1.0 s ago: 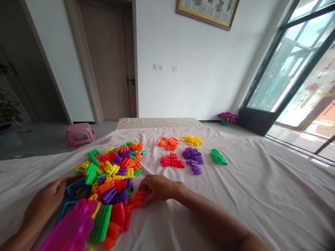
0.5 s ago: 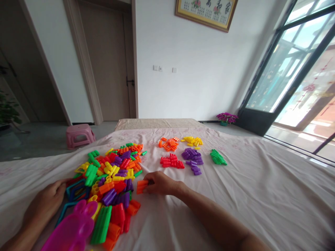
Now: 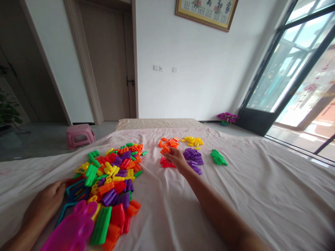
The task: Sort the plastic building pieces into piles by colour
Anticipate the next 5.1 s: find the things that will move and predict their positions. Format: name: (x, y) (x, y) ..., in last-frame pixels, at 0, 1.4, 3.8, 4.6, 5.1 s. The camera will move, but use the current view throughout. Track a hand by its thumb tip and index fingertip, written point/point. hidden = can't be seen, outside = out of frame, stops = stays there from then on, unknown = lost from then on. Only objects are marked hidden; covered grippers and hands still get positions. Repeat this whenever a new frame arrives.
small green tube piece: (144, 153) (144, 153) (144, 153) (149, 157) (193, 144)
right hand: (163, 154)/(167, 155) (160, 169)/(153, 169) (160, 158)/(156, 152) (151, 158)/(151, 157) (193, 146)/(193, 145)

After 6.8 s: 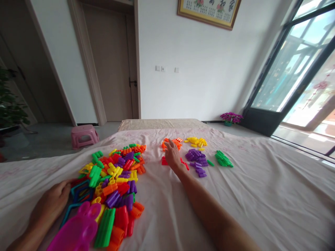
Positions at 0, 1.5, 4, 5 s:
right hand: (168, 150)/(164, 143) (146, 168)/(146, 169) (146, 172)/(144, 171) (157, 163)/(156, 165)

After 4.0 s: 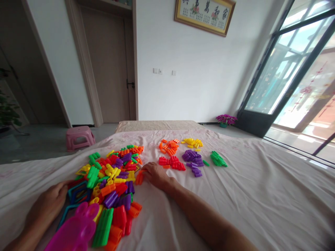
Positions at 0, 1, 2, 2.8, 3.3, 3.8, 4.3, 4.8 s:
orange ribbed building piece: (139, 178) (139, 178) (139, 178) (139, 182) (166, 149) hidden hidden hidden
right hand: (144, 173)/(142, 172) (155, 163)/(154, 166) (143, 180)/(139, 176) (140, 187)/(139, 180) (166, 152)/(166, 147) (168, 160)/(168, 160) (169, 165)/(170, 164) (172, 151)/(170, 149)

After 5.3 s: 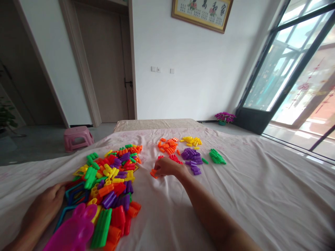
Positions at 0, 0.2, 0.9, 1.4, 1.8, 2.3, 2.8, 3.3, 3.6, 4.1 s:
orange ribbed building piece: (154, 174) (154, 175) (166, 147) hidden hidden hidden hidden hidden hidden hidden
red ribbed building piece: (161, 158) (161, 158) (161, 158) (161, 158) (161, 158) (161, 158) (161, 158) (162, 161) (160, 162) (161, 166)
right hand: (157, 176)/(158, 175) (154, 177)/(156, 175) (171, 150)/(169, 145) (176, 153)/(176, 152) (177, 153)/(177, 154) (175, 149)/(174, 148) (168, 155)/(169, 159) (168, 159)/(169, 162) (167, 162)/(168, 164) (167, 156)/(166, 158)

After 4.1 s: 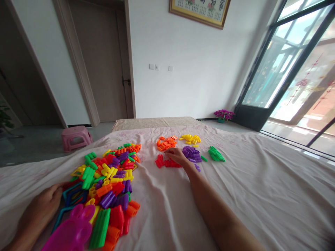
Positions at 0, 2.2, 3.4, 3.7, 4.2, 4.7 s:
right hand: (166, 154)/(165, 156) (135, 177)/(135, 175) (162, 150)/(159, 148) (137, 177)/(133, 174) (133, 181)/(127, 176) (133, 186)/(128, 175)

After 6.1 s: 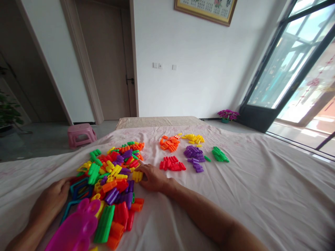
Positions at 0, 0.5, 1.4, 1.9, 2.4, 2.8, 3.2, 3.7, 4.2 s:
yellow ribbed building piece: (137, 176) (137, 176) (178, 138) (183, 137) stops
purple ribbed building piece: (130, 186) (130, 186) (130, 186) (130, 186) (130, 186) (130, 186) (133, 180) (175, 148) hidden
right hand: (142, 182)/(135, 173) (142, 182)/(136, 172) (177, 141)/(179, 136) (188, 141)/(189, 136) (166, 148)/(163, 144) (134, 192)/(127, 180) (136, 186)/(136, 175) (175, 152)/(176, 148) (184, 156)/(182, 153)

